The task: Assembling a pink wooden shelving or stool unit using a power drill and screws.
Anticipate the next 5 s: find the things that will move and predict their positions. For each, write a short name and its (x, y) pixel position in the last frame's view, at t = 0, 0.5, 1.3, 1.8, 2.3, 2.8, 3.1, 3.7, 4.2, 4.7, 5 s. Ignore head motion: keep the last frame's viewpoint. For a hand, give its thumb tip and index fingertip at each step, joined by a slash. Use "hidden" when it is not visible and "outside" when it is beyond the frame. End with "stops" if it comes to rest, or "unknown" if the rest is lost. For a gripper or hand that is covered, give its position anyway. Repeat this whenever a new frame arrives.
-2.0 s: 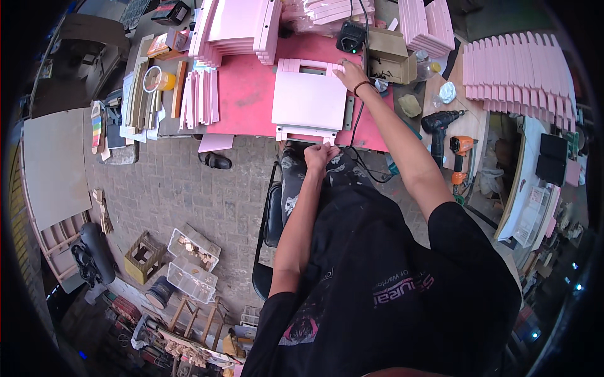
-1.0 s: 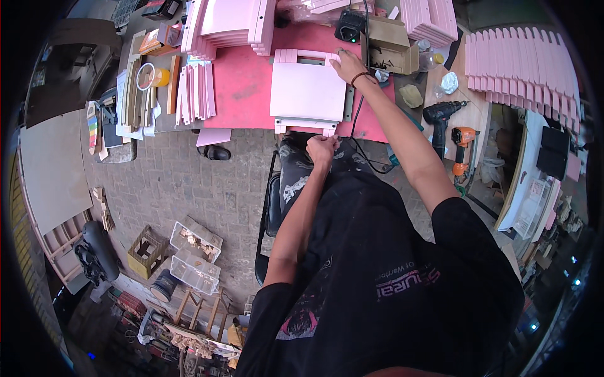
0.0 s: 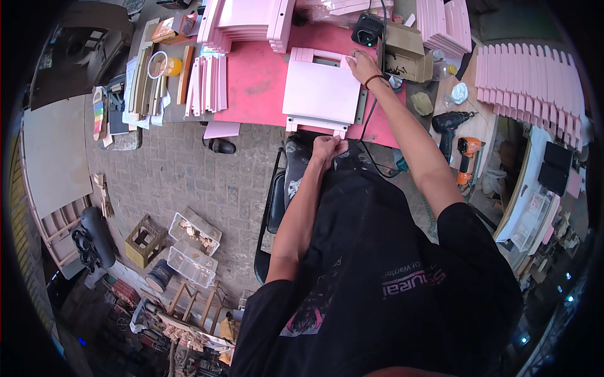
left hand: (338, 135)/(341, 139) (294, 133)/(298, 131) (295, 135)/(300, 132) (293, 133)/(298, 133) (291, 124)/(286, 119) (289, 120)/(284, 119) (290, 120)/(286, 120) (292, 133)/(286, 118) (297, 132)/(291, 119) stops
right hand: (348, 57)/(353, 54) (310, 55)/(313, 47) (304, 57)/(311, 49) (306, 57)/(314, 48) (358, 136)/(359, 128) (345, 138)/(348, 128) (344, 138)/(348, 128) (356, 126)/(361, 113) (311, 53)/(314, 48) stops

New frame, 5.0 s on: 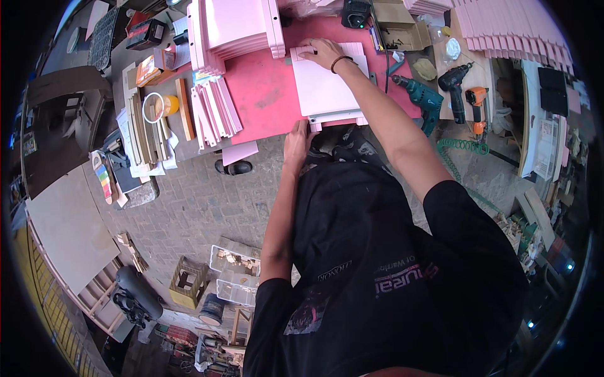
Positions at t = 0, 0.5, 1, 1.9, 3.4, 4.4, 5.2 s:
left hand: (316, 131)/(307, 122) (317, 131)/(308, 122) (318, 131)/(308, 123) (315, 132)/(306, 120) (310, 132)/(297, 126) (344, 45)/(346, 42) (332, 97)/(331, 93)
right hand: (300, 54)/(302, 44) (302, 55)/(304, 44) (301, 55)/(304, 44) (339, 47)/(339, 33) (353, 126)/(362, 120) (353, 128)/(359, 122) (421, 122)/(424, 117)

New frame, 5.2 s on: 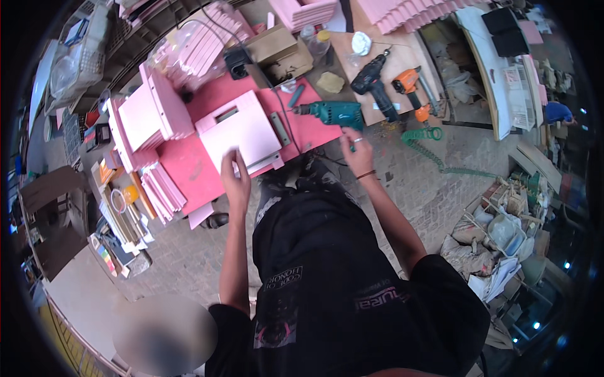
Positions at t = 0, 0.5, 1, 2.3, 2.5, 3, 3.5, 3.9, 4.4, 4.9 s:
pink wooden folding stool: (239, 135) (234, 137) (241, 139) (248, 138) (247, 138) (251, 136) (255, 135) (257, 136) (258, 134) (255, 130)
black cordless drill: (371, 76) (368, 73) (373, 80) (320, 158) (316, 159) (306, 168) (302, 168) (305, 170) (303, 171) (285, 174)
left hand: (239, 156)/(238, 152) (251, 173)/(251, 174) (257, 164)/(258, 168) (264, 163)/(263, 163) (263, 163)/(264, 163) (268, 161)/(271, 161) (272, 163)/(274, 161) (275, 165)/(276, 163) (277, 164)/(278, 162) (273, 156)/(274, 155)
right hand: (343, 138)/(345, 131) (367, 90)/(381, 67) (374, 97)/(382, 63) (334, 174)/(319, 149) (330, 174)/(314, 148) (328, 180)/(311, 151) (321, 184)/(305, 156) (325, 184)/(305, 154) (324, 182)/(303, 154) (303, 188)/(281, 162)

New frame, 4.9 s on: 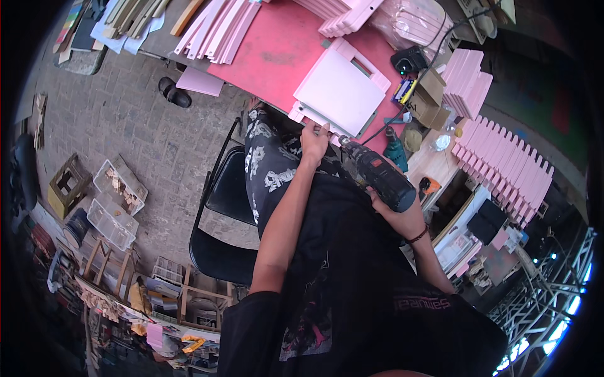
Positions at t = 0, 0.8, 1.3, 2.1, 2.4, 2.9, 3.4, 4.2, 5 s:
pink wooden folding stool: (341, 92) (347, 90) (347, 92) (349, 98) (348, 99) (348, 97) (343, 87) (332, 82) (339, 91)
black cordless drill: (379, 176) (349, 146) (337, 158) (332, 144) (333, 146) (332, 146) (379, 176) (414, 186) (416, 177)
left hand: (328, 125)/(326, 123) (330, 129)/(330, 124) (329, 130)/(331, 125) (340, 138)/(333, 139) (340, 135)/(333, 142) (338, 137)/(333, 134) (329, 121)/(322, 123) (302, 109)/(313, 106) (334, 133)/(334, 124)
right hand: (373, 196)/(382, 164) (351, 167)/(352, 143) (354, 174)/(349, 132) (340, 173)/(344, 126) (341, 176)/(345, 131) (335, 174)/(343, 136) (366, 192)/(384, 150) (398, 189)/(419, 176) (404, 183)/(427, 170)

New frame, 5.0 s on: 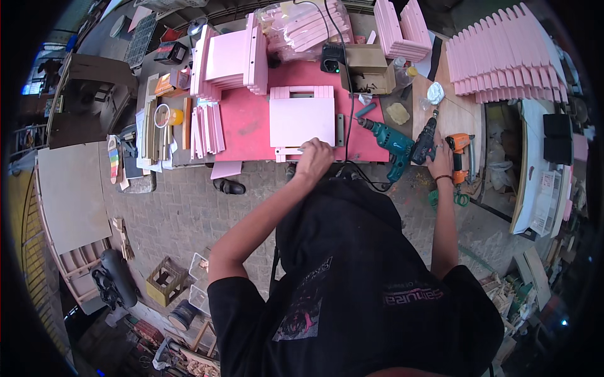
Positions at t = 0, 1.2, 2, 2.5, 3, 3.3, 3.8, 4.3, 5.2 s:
pink wooden folding stool: (302, 123) (309, 129) (302, 129) (306, 122) (321, 121) (313, 134) (291, 127) (282, 138) (286, 135)
left hand: (321, 154)/(318, 148) (286, 135)/(280, 133) (278, 136)/(272, 116) (276, 130)/(275, 122) (271, 46)/(289, 54) (283, 137)/(285, 89) (249, 143)/(248, 104) (268, 148)/(259, 132) (269, 162)/(262, 134)
right hand: (429, 157)/(437, 129) (333, 151)/(344, 148) (326, 142)/(333, 133) (330, 140)/(335, 131) (356, 149)/(358, 135) (344, 153)/(326, 141) (336, 140)/(325, 133) (311, 154)/(302, 153) (320, 105)/(323, 112)

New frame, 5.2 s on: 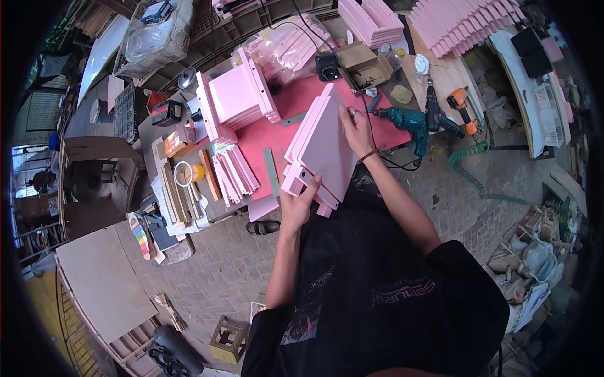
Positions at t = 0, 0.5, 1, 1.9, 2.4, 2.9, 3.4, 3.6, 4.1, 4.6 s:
pink wooden folding stool: (322, 148) (321, 151) (316, 151) (329, 153) (329, 153) (326, 153) (328, 137) (331, 134) (339, 137) (341, 151)
left hand: (320, 176)/(302, 154) (325, 178)/(307, 153) (319, 173)/(298, 150) (342, 204)/(318, 166) (333, 180)/(314, 154) (329, 181)/(313, 152) (333, 170)/(316, 138) (334, 166)/(315, 138) (322, 157)/(311, 143) (311, 151)/(321, 156)
right hand: (339, 110)/(342, 117) (342, 102)/(343, 113) (359, 118)/(360, 115) (331, 178)/(333, 156) (334, 175)/(333, 157) (329, 174)/(331, 160) (331, 159)/(331, 145) (335, 156)/(334, 145) (345, 151)/(345, 146) (369, 169)/(364, 156)

